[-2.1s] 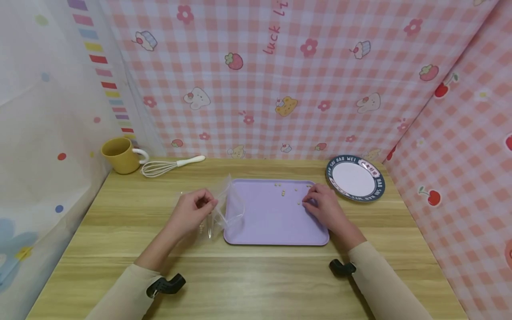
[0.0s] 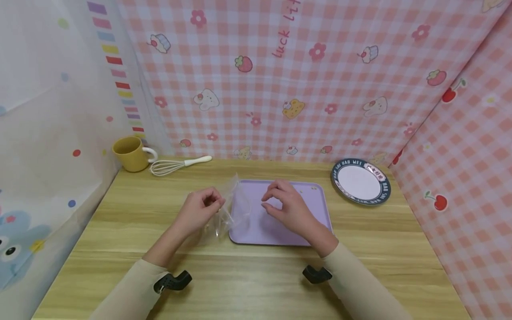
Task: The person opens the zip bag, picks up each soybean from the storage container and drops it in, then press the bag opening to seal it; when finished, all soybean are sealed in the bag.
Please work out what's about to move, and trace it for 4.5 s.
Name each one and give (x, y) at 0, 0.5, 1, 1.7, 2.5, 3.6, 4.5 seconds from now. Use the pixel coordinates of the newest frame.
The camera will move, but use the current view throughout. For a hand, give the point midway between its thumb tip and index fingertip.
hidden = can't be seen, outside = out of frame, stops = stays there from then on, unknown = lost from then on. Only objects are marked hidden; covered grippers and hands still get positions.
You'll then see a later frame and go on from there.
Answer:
soybean: (303, 206) (303, 206) (302, 207) (299, 205) (246, 202) hidden hidden
right hand: (262, 202) (295, 203) (300, 204) (296, 203) (247, 200) (285, 196) (285, 196)

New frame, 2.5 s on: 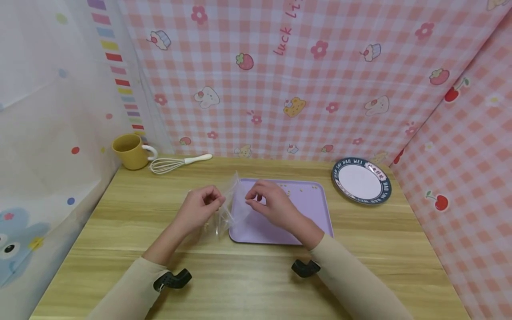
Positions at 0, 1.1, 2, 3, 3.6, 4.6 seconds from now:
soybean: (288, 195) (288, 195) (288, 196) (273, 196) hidden hidden
right hand: (247, 199) (285, 195) (286, 195) (271, 194) (240, 198) (296, 185)

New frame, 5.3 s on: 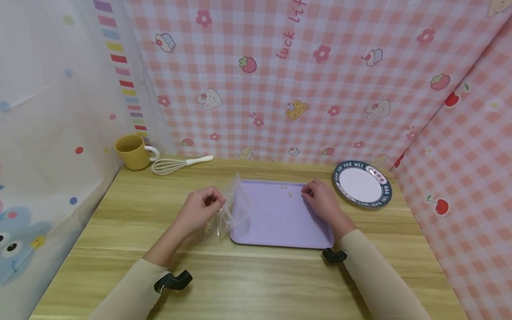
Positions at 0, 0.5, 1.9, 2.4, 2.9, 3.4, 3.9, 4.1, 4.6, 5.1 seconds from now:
soybean: (291, 196) (291, 196) (291, 196) (291, 196) (290, 197) (286, 200) (260, 197) (250, 200) hidden hidden
right hand: (299, 192) (296, 193) (271, 192) (289, 195) (289, 195) (285, 197) (260, 196) (251, 198) (247, 197) (281, 188)

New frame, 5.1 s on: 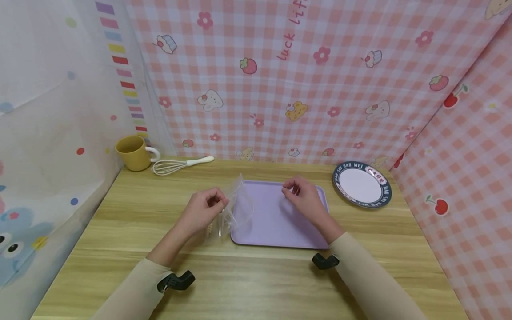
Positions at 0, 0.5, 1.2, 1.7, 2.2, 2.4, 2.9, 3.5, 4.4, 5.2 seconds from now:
soybean: (290, 194) (290, 194) (289, 196) (274, 197) (249, 203) hidden hidden hidden hidden hidden
soybean: (286, 188) (286, 188) (286, 188) (286, 188) (286, 188) (286, 188) (286, 188) (286, 188) (287, 189) (257, 200)
right hand: (281, 188) (289, 193) (287, 196) (273, 195) (250, 201) (247, 201) (265, 191) (285, 188) (284, 190) (258, 199)

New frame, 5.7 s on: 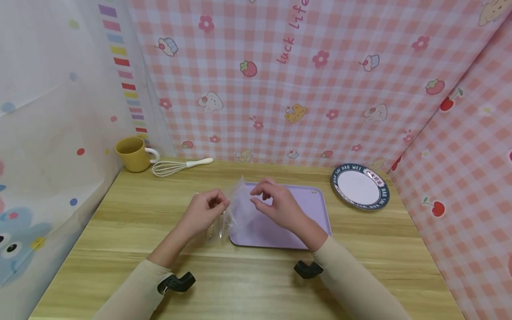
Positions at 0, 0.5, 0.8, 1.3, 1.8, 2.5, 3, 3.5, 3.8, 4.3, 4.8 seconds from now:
soybean: (281, 189) (281, 189) (281, 189) (281, 190) (278, 194) (255, 195) hidden hidden hidden hidden hidden
right hand: (252, 196) (275, 185) (279, 188) (279, 190) (276, 192) (255, 194) (248, 196) (273, 193) (300, 192) (310, 193) (309, 192)

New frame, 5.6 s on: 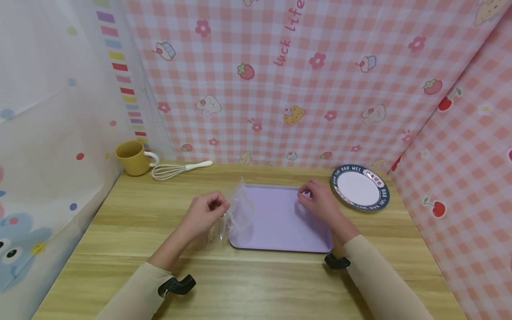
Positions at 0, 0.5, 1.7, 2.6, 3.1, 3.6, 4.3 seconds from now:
soybean: (299, 194) (258, 205) hidden hidden hidden hidden hidden
soybean: (314, 193) (314, 193) (314, 193) (314, 193) (313, 194) (302, 196) (251, 202)
right hand: (296, 193) (257, 203) (305, 185) (312, 194) (310, 194) (299, 194) (251, 200)

